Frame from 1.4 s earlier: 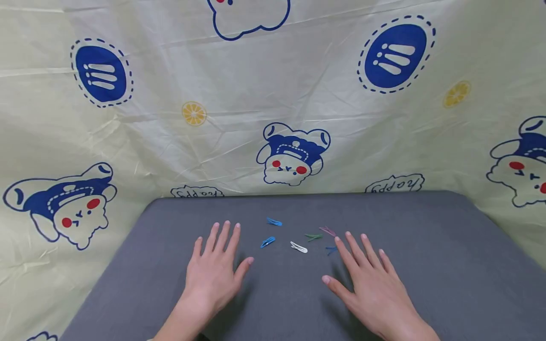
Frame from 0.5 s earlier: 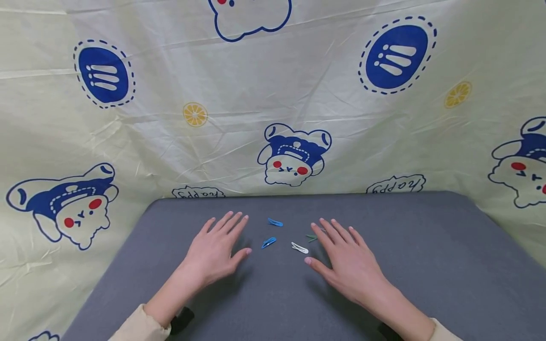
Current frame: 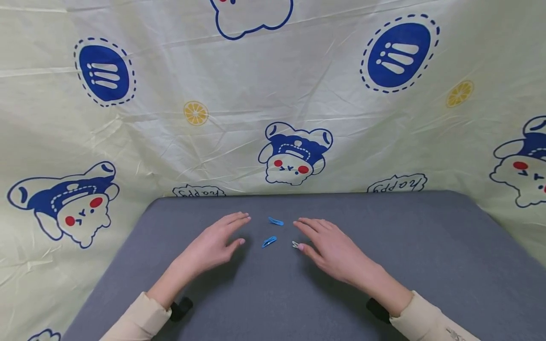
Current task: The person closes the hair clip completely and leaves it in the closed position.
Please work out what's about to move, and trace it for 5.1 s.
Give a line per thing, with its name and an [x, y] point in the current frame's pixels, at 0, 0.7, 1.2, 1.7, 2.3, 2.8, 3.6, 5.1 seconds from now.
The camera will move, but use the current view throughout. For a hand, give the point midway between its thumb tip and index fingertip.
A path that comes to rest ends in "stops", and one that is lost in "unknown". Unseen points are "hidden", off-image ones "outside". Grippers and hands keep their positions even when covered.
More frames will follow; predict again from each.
blue snap hair clip: [270, 242] [270, 242] [270, 242] [270, 242] [269, 242] [269, 242] [273, 238] [290, 229]
left hand: [258, 228] [258, 232] [261, 235] [263, 238] [263, 238] [263, 239] [264, 236] [281, 229]
right hand: [305, 234] [296, 229] [286, 229] [282, 233] [281, 238] [282, 239] [288, 233] [305, 229]

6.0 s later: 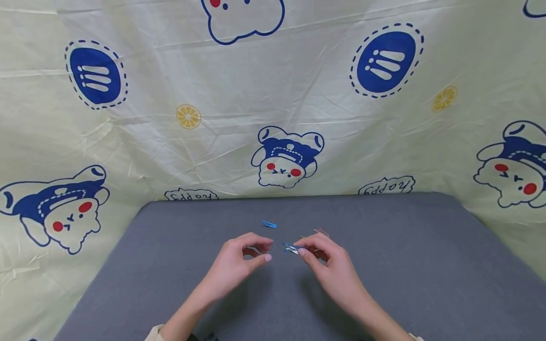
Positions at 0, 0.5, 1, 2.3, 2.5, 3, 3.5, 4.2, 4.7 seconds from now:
blue snap hair clip: [291, 246] [292, 256] [291, 263] [291, 269] [292, 269] [292, 265] [291, 265] [291, 264] [289, 268]
left hand: [283, 249] [292, 257] [297, 264] [296, 270] [296, 270] [298, 265] [297, 267] [295, 266] [293, 270]
right hand: [305, 247] [307, 255] [305, 260] [305, 269] [305, 269] [308, 264] [307, 264] [303, 262] [302, 267]

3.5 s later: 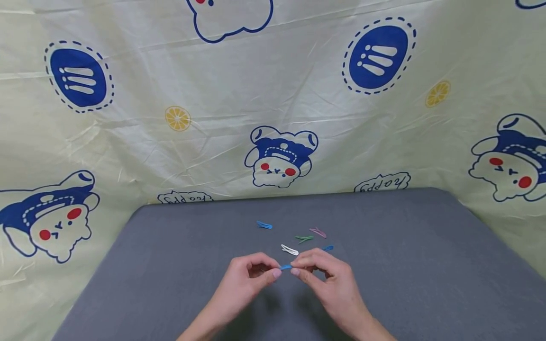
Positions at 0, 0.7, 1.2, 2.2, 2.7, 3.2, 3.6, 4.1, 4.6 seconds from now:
blue snap hair clip: [286, 267] [286, 266] [284, 271] [278, 280] [270, 276] [265, 276] [262, 274] [261, 277] [261, 280]
left hand: [291, 269] [290, 268] [288, 272] [279, 282] [271, 280] [266, 278] [264, 275] [263, 277] [262, 280]
right hand: [302, 266] [298, 264] [297, 269] [289, 279] [283, 277] [278, 276] stops

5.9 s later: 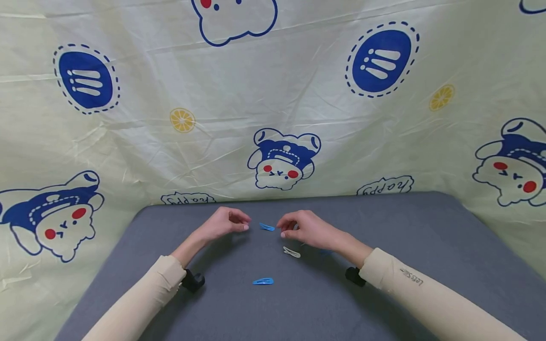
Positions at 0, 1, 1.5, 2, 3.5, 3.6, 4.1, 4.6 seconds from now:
right hand: [289, 231] [279, 226] [279, 227] [279, 228] [279, 221] [279, 219] [280, 216] [285, 218]

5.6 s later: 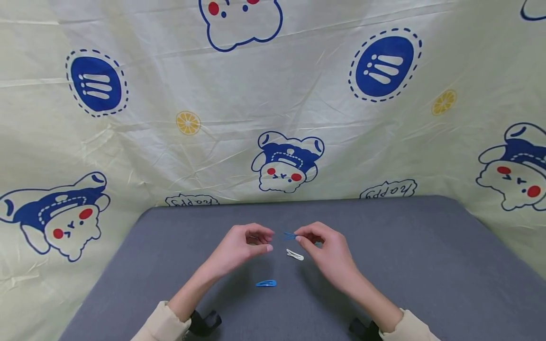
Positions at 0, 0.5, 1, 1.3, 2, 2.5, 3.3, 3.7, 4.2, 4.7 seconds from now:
blue snap hair clip: [291, 236] [299, 249] [300, 263] [300, 268] [296, 271] [298, 273] [298, 282] [297, 275] stops
left hand: [283, 240] [290, 258] [294, 266] [298, 269] [303, 271] [304, 273] [302, 280] [302, 274] [301, 272] [297, 275]
right hand: [305, 235] [312, 249] [315, 260] [316, 266] [312, 272] [316, 272] [314, 279] [313, 269] [311, 273] [307, 278]

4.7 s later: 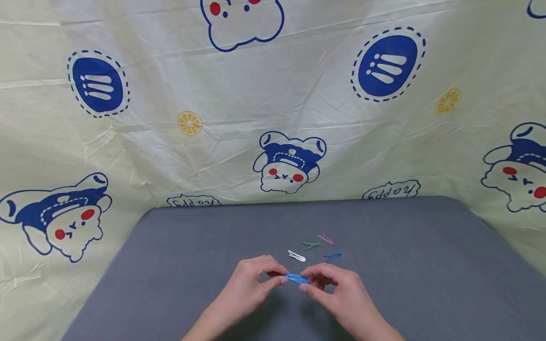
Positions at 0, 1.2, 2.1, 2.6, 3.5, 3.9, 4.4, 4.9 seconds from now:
left hand: [299, 277] [295, 272] [297, 277] [297, 280] [299, 283] [297, 280] [294, 270] [292, 256]
right hand: [308, 280] [307, 274] [309, 277] [310, 278] [311, 284] [312, 283] [315, 272] [316, 255]

